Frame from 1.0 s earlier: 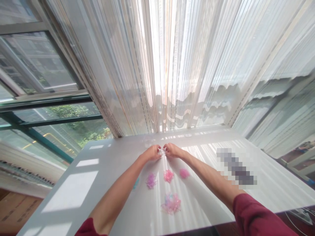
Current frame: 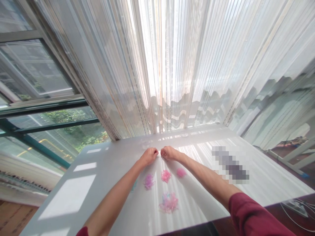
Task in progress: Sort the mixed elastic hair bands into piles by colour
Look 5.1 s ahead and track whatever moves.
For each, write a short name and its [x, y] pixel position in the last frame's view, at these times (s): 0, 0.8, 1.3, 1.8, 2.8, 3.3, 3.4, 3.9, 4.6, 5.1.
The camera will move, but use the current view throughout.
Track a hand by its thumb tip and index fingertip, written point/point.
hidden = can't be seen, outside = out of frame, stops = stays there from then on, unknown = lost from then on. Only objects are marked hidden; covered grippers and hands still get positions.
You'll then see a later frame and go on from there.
turquoise elastic hair band: hidden hidden hidden hidden hidden hidden hidden [163, 205] [137, 192] [127, 184]
left hand: [161, 155]/[160, 150] [162, 194]/[164, 196] [165, 163]/[164, 158] [164, 160]/[163, 155] [156, 210]/[158, 205] [162, 208]/[164, 200] [163, 208]/[165, 200] [163, 206]/[165, 203] [137, 193]/[139, 191] [126, 185]/[128, 183]
right hand: [159, 157]/[159, 153] [168, 174]/[166, 168] [174, 178]/[173, 176] [163, 157]/[164, 152] unknown

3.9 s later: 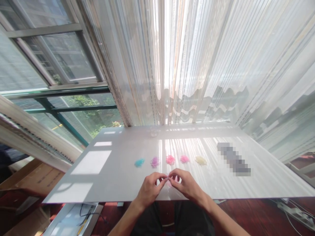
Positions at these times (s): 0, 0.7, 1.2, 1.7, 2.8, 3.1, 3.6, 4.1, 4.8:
turquoise elastic hair band: [167, 178] [146, 165] [138, 159] [137, 159] hidden hidden hidden hidden hidden
left hand: [167, 179]/[168, 178] [146, 165]/[147, 166] [137, 159]/[138, 159] [135, 160]/[136, 160] [167, 179]/[169, 176] [167, 179]/[169, 177] [168, 180]/[170, 177] [172, 180]/[174, 176] [172, 179]/[174, 175]
right hand: [169, 179]/[168, 180] [182, 172]/[181, 174] [189, 169]/[188, 170] [189, 168]/[187, 170] [176, 180]/[173, 176] [178, 179]/[174, 176] [179, 178]/[176, 177] stops

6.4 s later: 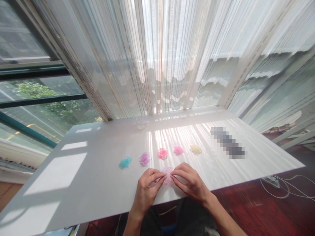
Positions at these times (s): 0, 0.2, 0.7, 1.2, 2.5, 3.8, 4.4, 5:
pink elastic hair band: hidden hidden hidden [172, 170] [178, 145] hidden hidden hidden
left hand: [165, 178]/[167, 175] [164, 178]/[167, 175] [164, 178]/[167, 176] [168, 171]/[170, 171] [176, 144]/[177, 147] [166, 176]/[168, 170] [165, 175]/[167, 171] [163, 176]/[168, 173]
right hand: [173, 176]/[170, 175] [173, 175]/[171, 175] [174, 175]/[171, 176] [179, 171]/[177, 171] [185, 160]/[183, 162] [175, 174]/[173, 174] stops

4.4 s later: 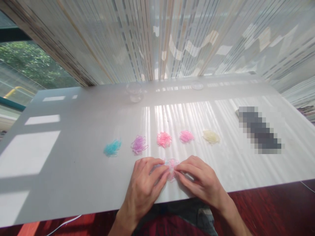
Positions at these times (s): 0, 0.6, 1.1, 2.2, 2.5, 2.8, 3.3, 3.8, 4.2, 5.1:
pale yellow elastic hair band: hidden [173, 172] [196, 160] [219, 147] hidden hidden hidden hidden hidden hidden
left hand: [165, 171]/[168, 168] [162, 175]/[170, 172] [166, 175]/[169, 171] [162, 172]/[169, 170] [159, 174]/[165, 168] [162, 173]/[167, 170] [162, 171]/[166, 171] [149, 169]/[153, 164] [152, 169]/[156, 166] [165, 163]/[167, 162]
right hand: [179, 171]/[175, 170] [179, 173]/[175, 172] [200, 161]/[198, 163] [222, 151]/[218, 151] [180, 173]/[175, 169] [174, 171]/[169, 166] [172, 174]/[168, 171] [169, 170]/[165, 167] [166, 163]/[163, 163] [180, 161]/[176, 162]

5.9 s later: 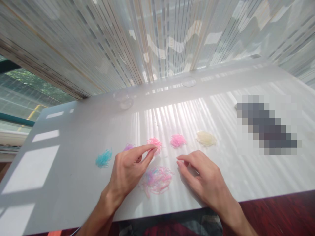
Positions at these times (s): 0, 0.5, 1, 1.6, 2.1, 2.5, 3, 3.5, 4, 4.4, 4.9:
pink elastic hair band: [159, 148] [160, 147] [174, 139] hidden hidden hidden hidden hidden hidden hidden hidden
left hand: [152, 149]/[154, 149] [153, 148]/[157, 148] [169, 141]/[170, 139] [167, 144]/[170, 139] [164, 146]/[170, 139] [138, 176]/[144, 170] [141, 178]/[145, 172] [143, 175]/[146, 173] [143, 175]/[146, 174] [143, 179]/[147, 177] [144, 180]/[146, 180]
right hand: [181, 162]/[178, 162] [185, 158]/[183, 160] [191, 154]/[188, 158] [191, 154]/[184, 145] [190, 153]/[179, 138] [181, 161]/[175, 157] [155, 176]/[153, 174] [152, 174]/[152, 177] [152, 175]/[151, 175] [155, 178]/[151, 180] [157, 180]/[151, 180]

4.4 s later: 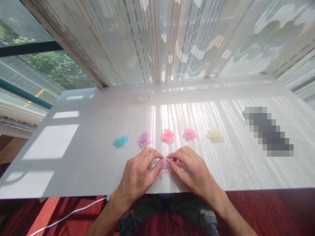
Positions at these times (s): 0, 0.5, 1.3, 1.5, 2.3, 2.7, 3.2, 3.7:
purple elastic hair band: [165, 159] [167, 158] [142, 141] [142, 140] hidden hidden hidden hidden
left hand: [160, 160]/[163, 160] [162, 160]/[164, 159] [137, 143]/[140, 141] [137, 143]/[140, 140] [150, 164]/[153, 165] [154, 162]/[157, 164] [168, 168]/[171, 168] [169, 167]/[173, 166]
right hand: [171, 160]/[167, 161] [174, 161]/[170, 159] [183, 158]/[180, 159] [182, 158]/[179, 159] [181, 158]/[177, 159] [179, 161]/[175, 158] [178, 166]/[175, 166] [179, 167]/[176, 166]

